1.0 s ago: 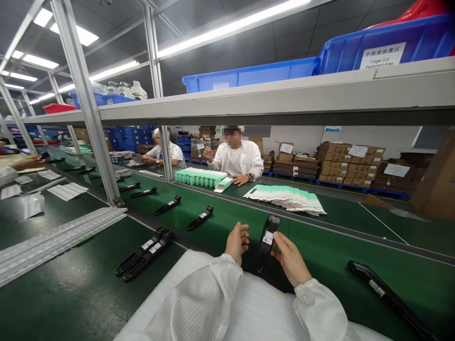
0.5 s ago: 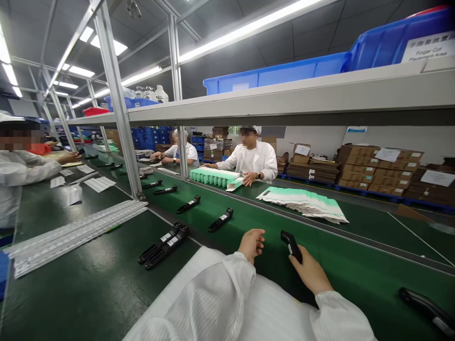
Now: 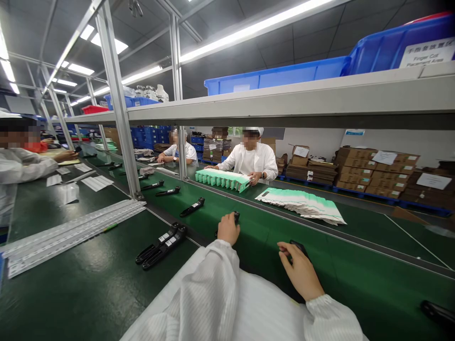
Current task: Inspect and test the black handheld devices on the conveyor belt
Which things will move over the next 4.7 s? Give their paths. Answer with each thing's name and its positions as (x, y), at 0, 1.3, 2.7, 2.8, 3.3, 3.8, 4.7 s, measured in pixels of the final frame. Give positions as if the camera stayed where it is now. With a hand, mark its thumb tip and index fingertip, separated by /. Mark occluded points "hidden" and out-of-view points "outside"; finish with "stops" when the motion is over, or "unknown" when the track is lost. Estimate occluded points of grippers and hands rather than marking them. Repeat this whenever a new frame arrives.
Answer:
black handheld thermometer: (297, 252) (440, 324) (440, 324) (440, 324) (440, 324) (440, 324) hidden
black handheld thermometer: (235, 219) (293, 231) (297, 252) (297, 250) (342, 269) outside outside
black handheld thermometer: (192, 207) (192, 207) (265, 235) (270, 237) (285, 232) (289, 244) (288, 247)
left hand: (238, 227)/(237, 215) (284, 246)/(278, 227) (258, 225)/(269, 231) (261, 224)/(274, 233) (282, 246)/(276, 228) (254, 222)/(258, 226) (259, 231)/(261, 232)
right hand: (282, 252)/(277, 245) (293, 234)/(280, 233) (289, 247)/(287, 251) (291, 252)/(290, 249) (291, 236)/(282, 234) (290, 238)/(283, 239) (291, 250)/(287, 239)

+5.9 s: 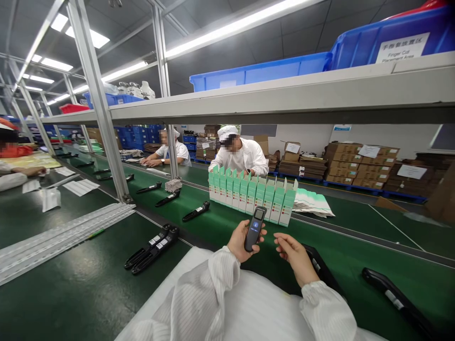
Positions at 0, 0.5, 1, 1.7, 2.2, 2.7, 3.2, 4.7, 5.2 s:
black handheld thermometer: (255, 229) (269, 225) (277, 240) (278, 246) (285, 247) (323, 263) (429, 309) stops
black handheld thermometer: (196, 211) (196, 211) (196, 211) (241, 225) (263, 235) (274, 229) (272, 240) (280, 252) (289, 244)
black handheld thermometer: (167, 199) (167, 199) (167, 199) (167, 199) (167, 199) (167, 199) (167, 199) (250, 228) (259, 235)
left hand: (251, 220)/(263, 225) (270, 238)/(265, 223) (258, 222)/(261, 227) (236, 223)/(241, 225) (259, 225)/(271, 233) (276, 243)/(269, 225) (247, 220)/(248, 214) (257, 227)/(255, 225) (252, 219)/(271, 230)
right hand: (278, 238)/(274, 236) (279, 232)/(274, 228) (281, 232)/(274, 232) (279, 233)/(270, 235) (280, 249)/(281, 244) (281, 230)/(271, 228) (279, 233)/(273, 234) (268, 240)/(270, 236) (288, 248)/(288, 238)

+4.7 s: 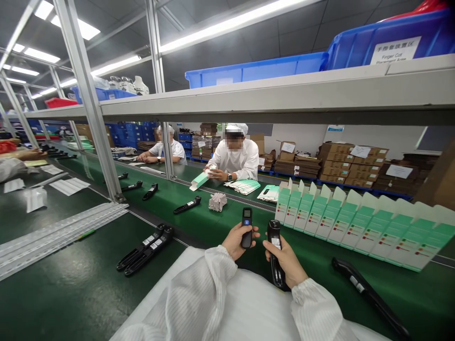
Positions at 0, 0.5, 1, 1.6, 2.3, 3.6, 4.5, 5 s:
black handheld thermometer: (276, 251) (285, 242) (309, 254) (405, 298) stops
black handheld thermometer: (247, 227) (255, 235) (260, 235) (269, 231) (266, 241) hidden (447, 309) (447, 309)
black handheld thermometer: (187, 206) (187, 206) (187, 206) (187, 206) (226, 216) (269, 228) (269, 249) (271, 245)
left hand: (253, 226)/(251, 224) (248, 218)/(266, 229) (257, 225)/(266, 230) (275, 241)/(270, 224) (224, 226)/(225, 216) (272, 242)/(267, 224) (232, 220)/(231, 222) (245, 227)/(246, 227)
right hand: (264, 239)/(266, 235) (284, 246)/(283, 236) (278, 236)/(271, 232) (275, 231)/(269, 228) (273, 234)/(268, 234) (281, 227)/(268, 226) (273, 234)/(265, 240) (277, 251)/(277, 242)

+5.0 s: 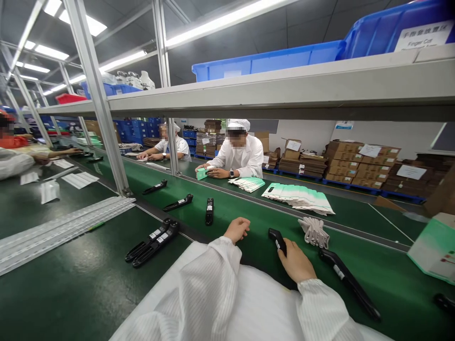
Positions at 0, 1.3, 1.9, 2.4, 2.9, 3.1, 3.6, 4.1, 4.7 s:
black handheld thermometer: (279, 242) (399, 295) stops
black handheld thermometer: (210, 210) (258, 222) (267, 217) (284, 227) (281, 239) (281, 240) (287, 238) (300, 247) (330, 268)
black handheld thermometer: (178, 203) (178, 203) (178, 203) (178, 203) (228, 216) (238, 219) (266, 231) (282, 227) (286, 239)
left hand: (250, 224)/(250, 224) (253, 213)/(265, 218) (270, 223)/(264, 220) (282, 236)/(277, 223) (223, 225)/(224, 216) (237, 226)/(236, 218) (257, 218)/(270, 225) (276, 238)/(272, 220) (249, 215)/(257, 221)
right hand: (282, 248)/(282, 240) (271, 236)/(270, 230) (284, 228)/(277, 226) (286, 225)/(278, 224) (283, 228)/(275, 229) (284, 228)/(273, 229) (281, 241)/(281, 240) (289, 227)/(277, 226) (282, 229)/(276, 229)

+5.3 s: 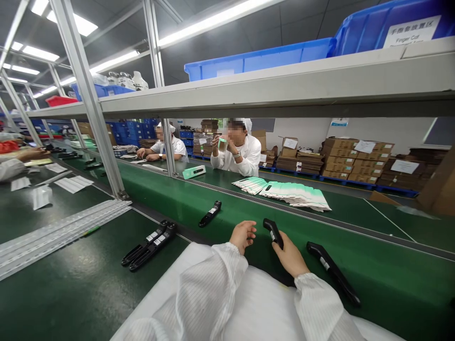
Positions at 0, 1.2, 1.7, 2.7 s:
black handheld thermometer: (274, 234) (308, 261) stops
black handheld thermometer: (210, 213) (247, 221) (261, 226) (266, 238)
left hand: (254, 223)/(255, 224) (244, 215)/(254, 217) (259, 216)/(267, 222) (243, 216)/(252, 221)
right hand: (273, 242)/(273, 232) (267, 234)/(265, 231) (276, 227)/(272, 226) (271, 231)/(264, 230)

